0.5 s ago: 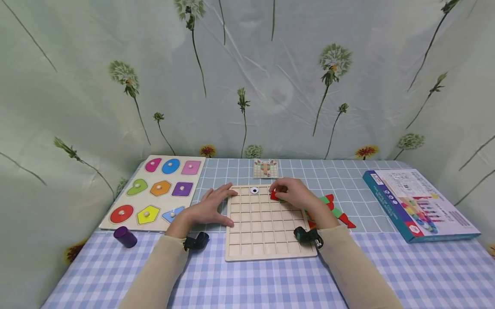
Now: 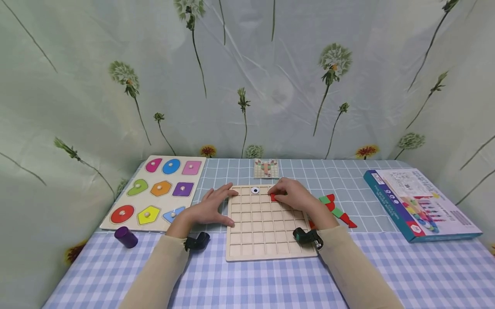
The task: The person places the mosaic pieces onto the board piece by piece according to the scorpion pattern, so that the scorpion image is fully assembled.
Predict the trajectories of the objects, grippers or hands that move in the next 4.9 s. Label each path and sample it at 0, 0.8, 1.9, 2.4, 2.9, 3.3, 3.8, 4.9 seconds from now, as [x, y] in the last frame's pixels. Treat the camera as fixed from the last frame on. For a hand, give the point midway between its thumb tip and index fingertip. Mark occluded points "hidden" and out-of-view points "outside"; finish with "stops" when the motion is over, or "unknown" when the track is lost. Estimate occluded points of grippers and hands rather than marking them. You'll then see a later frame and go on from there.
orange square mosaic tile: hidden hidden [317, 205] [317, 205] [317, 205] [318, 204] [317, 202] [290, 188]
right hand: [269, 197] [270, 196] [302, 190] [311, 202] [312, 204] [313, 206] [313, 203] [284, 185]

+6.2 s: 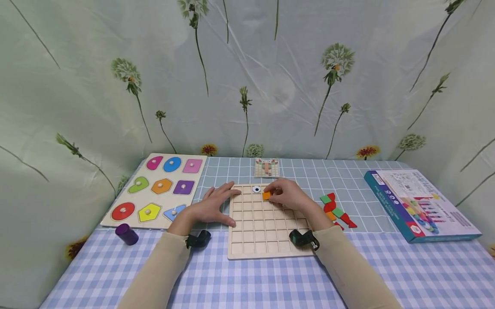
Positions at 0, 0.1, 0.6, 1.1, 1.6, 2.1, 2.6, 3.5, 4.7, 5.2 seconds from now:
red quarter-circle mosaic tile: [332, 197] [332, 197] [332, 197] [332, 197] [332, 197] hidden hidden [325, 193] [285, 188] [271, 191]
right hand: [264, 197] [264, 197] [264, 197] [264, 198] [268, 194] [287, 185] [309, 185] [322, 198] [283, 185] [267, 190]

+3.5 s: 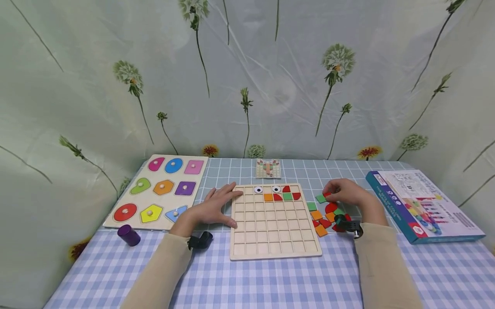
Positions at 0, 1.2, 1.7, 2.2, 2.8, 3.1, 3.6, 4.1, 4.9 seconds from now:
red quarter-circle mosaic tile: [326, 194] [287, 188] [272, 192] [261, 192] [259, 198] stops
right hand: [323, 199] [284, 186] [269, 191] [260, 191] [257, 197] [256, 198] [256, 199] [258, 201] [272, 185]

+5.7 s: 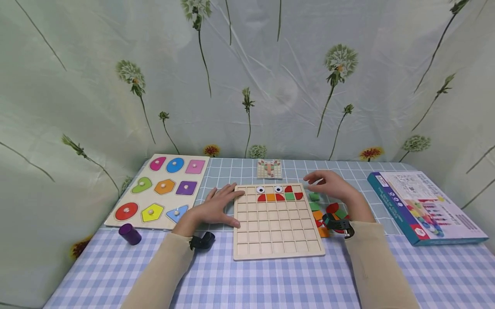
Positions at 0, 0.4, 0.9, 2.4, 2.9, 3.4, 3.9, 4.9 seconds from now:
green square mosaic tile: [314, 197] [314, 197] [314, 195] [285, 187] [267, 190] [256, 196] [252, 198] [251, 198]
right hand: [305, 185] [311, 196] [310, 195] [282, 188] [263, 192] [251, 198] stops

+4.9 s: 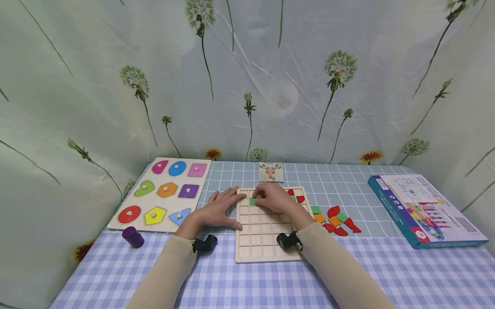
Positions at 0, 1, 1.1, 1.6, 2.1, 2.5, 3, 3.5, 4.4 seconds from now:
red quarter-circle mosaic tile: [335, 209] [335, 209] [335, 209] [335, 209] [335, 209] [335, 209] [335, 209] [333, 202] [323, 190]
right hand: [251, 201] [272, 195] [277, 193] [296, 194] [305, 203] [322, 204] [332, 210] [330, 207] [318, 194]

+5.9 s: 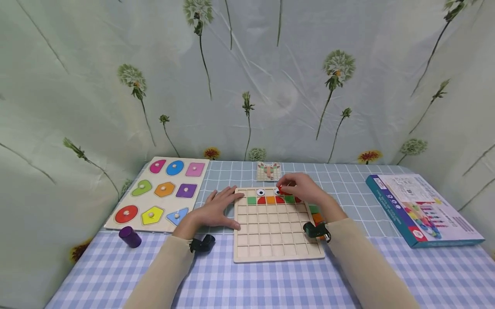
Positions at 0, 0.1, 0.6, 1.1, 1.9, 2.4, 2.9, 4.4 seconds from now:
red quarter-circle mosaic tile: [280, 187] [275, 190] [258, 190] [251, 189] stops
right hand: [277, 190] [272, 190] [254, 189] [248, 188] [246, 190] [246, 191] [247, 191] [300, 196]

